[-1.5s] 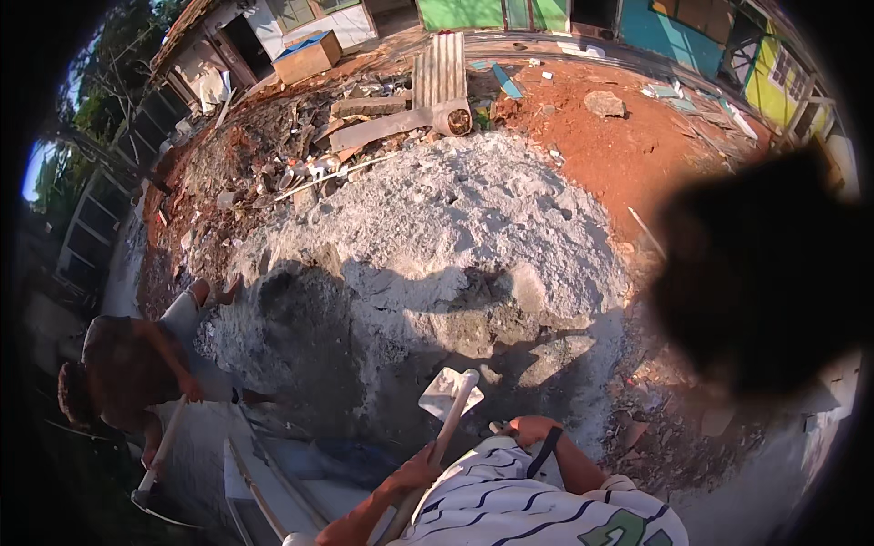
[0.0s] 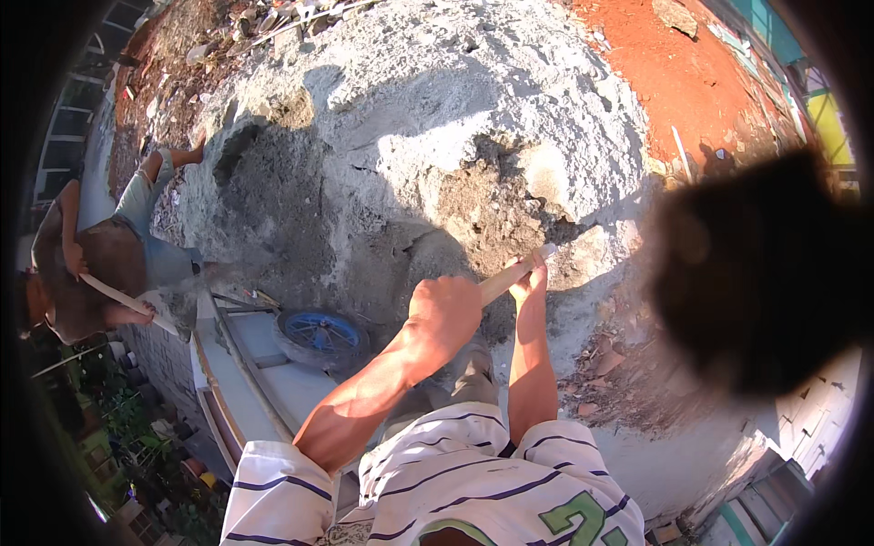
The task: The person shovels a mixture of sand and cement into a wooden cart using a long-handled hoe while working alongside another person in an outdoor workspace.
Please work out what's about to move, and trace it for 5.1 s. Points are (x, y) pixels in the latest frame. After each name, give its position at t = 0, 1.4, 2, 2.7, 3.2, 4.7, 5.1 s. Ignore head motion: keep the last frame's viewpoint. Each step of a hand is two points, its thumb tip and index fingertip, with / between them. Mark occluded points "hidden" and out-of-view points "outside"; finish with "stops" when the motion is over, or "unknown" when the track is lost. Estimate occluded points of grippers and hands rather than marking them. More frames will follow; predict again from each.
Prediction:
long wooden-handled hoe: (505, 278) (222, 495) (550, 330) (431, 257) (263, 343) (557, 310) (453, 266)
left hand: (463, 305)/(460, 305) outside (452, 380)/(460, 358) (379, 282)/(377, 282) (173, 437)/(171, 416) (479, 339)/(482, 323) (397, 285)/(401, 281)
right hand: (532, 248)/(530, 257) (206, 508)/(203, 499) (628, 272)/(629, 281) (442, 238)/(448, 241) (363, 259)/(371, 266) (645, 266)/(638, 274) (489, 250)/(491, 254)

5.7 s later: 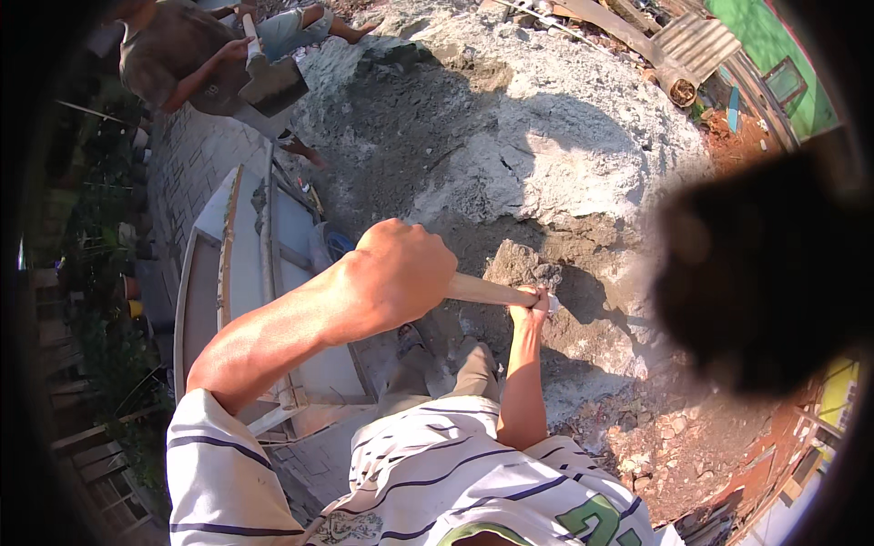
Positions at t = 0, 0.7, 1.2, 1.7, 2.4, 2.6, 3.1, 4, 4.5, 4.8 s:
long wooden-handled hoe: (500, 293) (110, 366) (199, 400) (521, 369) (553, 324) (559, 315) (302, 278) (243, 391) (537, 369) (524, 310)
left hand: (417, 285)/(416, 281) (98, 485)/(82, 470) (209, 502)/(197, 491) (420, 361)/(429, 350) (527, 311)/(523, 310) (527, 298)/(527, 296) (160, 342)/(169, 311) (251, 485)/(241, 475) (470, 342)/(478, 337) (476, 278)/(482, 279)
right hand: (544, 283)/(538, 291) (130, 285)/(135, 288) (198, 329)/(204, 331) (583, 360)/(580, 370) (563, 325)/(565, 331) (564, 318)/(566, 322) (413, 230)/(407, 240) (251, 320)/(255, 322) (582, 373)/(577, 375) (551, 321)/(548, 322)

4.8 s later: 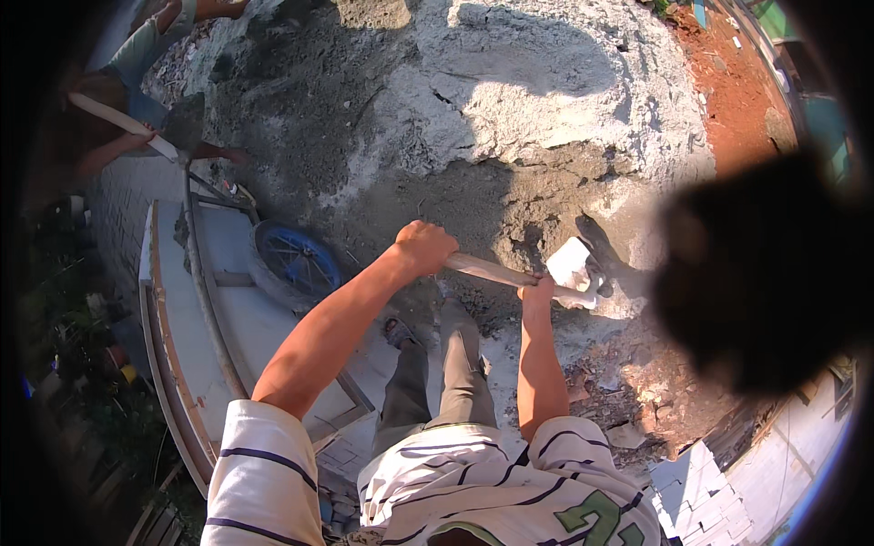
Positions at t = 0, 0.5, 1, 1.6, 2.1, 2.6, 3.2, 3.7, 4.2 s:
long wooden-handled hoe: (508, 276) (474, 278) (114, 475) (164, 508) (426, 380) (543, 318) (516, 306) (135, 432) (162, 491)
left hand: (438, 261)/(446, 259) (398, 338)/(397, 324) unknown
right hand: (542, 273)/(539, 277) (524, 237)/(509, 243) (172, 293)/(170, 302) (120, 474)/(119, 466) (493, 291)/(498, 303) (580, 319)/(578, 322) (553, 281)/(544, 284) (252, 268)/(252, 286) (138, 459)/(140, 455)

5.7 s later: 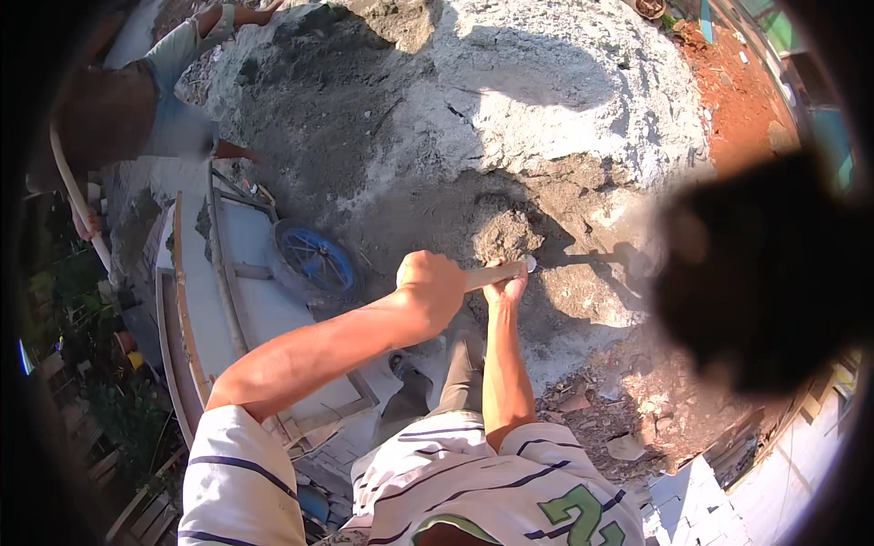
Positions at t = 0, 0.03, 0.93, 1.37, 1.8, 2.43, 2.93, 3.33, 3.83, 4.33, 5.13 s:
long wooden-handled hoe: (489, 274) (481, 281) (118, 463) (201, 449) (485, 361) (581, 376) (543, 312) (500, 319) (120, 439) (176, 457) (539, 317)
left hand: (441, 301)/(438, 296) (425, 306)/(424, 301) outside/(139, 543) (232, 518)/(224, 510) (362, 384)/(365, 370) (518, 358)/(523, 353) (508, 318)/(506, 317) (441, 366)/(438, 359) unknown
right hand: (526, 260)/(512, 260) (525, 261)/(512, 262) (97, 418)/(101, 417) (180, 369)/(188, 375) (565, 325)/(563, 337) (617, 375)/(614, 380) (555, 297)/(555, 301) (559, 286)/(547, 288) (179, 321)/(179, 331) (155, 401)/(161, 399) (559, 309)/(557, 312)

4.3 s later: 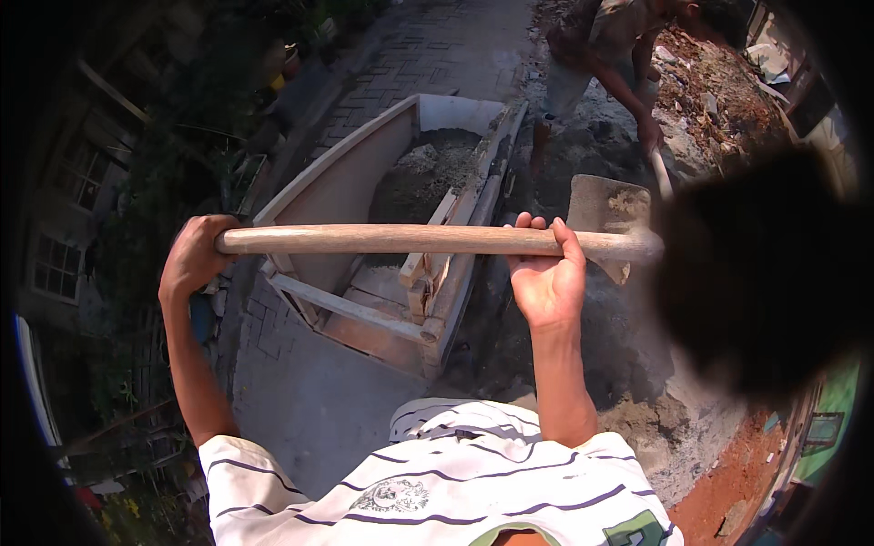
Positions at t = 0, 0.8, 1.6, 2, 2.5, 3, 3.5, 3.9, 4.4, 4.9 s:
long wooden-handled hoe: (457, 239) (581, 450) (621, 341) (494, 159) (391, 226) (560, 419) (603, 495) (631, 478) (641, 430) (533, 224)
left hand: (230, 256)/(238, 227) (589, 424)/(586, 424) (635, 285)/(639, 283) (172, 29)/outside (203, 339)/(198, 321) (498, 384)/(499, 373) (601, 446)/(603, 446) (645, 465)/(642, 463) (685, 419)/(683, 413) (163, 117)/(179, 77)
right hand: (561, 224)/(555, 229) (581, 459)/(579, 460) (625, 374)/(620, 377) (586, 191)/(571, 189) (460, 176)/(460, 181) (586, 424)/(583, 430) (608, 522)/(604, 522) (627, 478)/(624, 482) (627, 438)/(623, 440) (627, 255)/(614, 253)

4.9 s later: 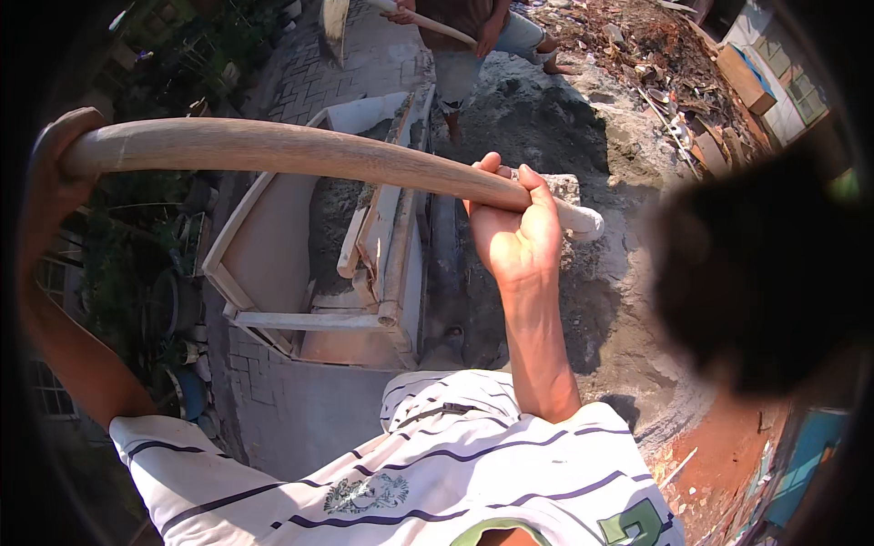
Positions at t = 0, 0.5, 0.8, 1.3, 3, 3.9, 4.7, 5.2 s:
long wooden-handled hoe: (396, 165) (332, 230) (443, 313) (518, 392) (213, 124) (511, 382) (551, 371) (512, 231)
left hand: (92, 187)/(97, 151) (161, 358)/(148, 336) (283, 356)/(254, 300) (573, 352)/(569, 348) unknown
right hand: (523, 171)/(510, 175) (373, 189)/(379, 189) (557, 292)/(554, 295) (502, 422)/(501, 418) (249, 90)/(244, 104) (488, 404)/(488, 402) (537, 382)/(535, 375) (572, 297)/(555, 281)

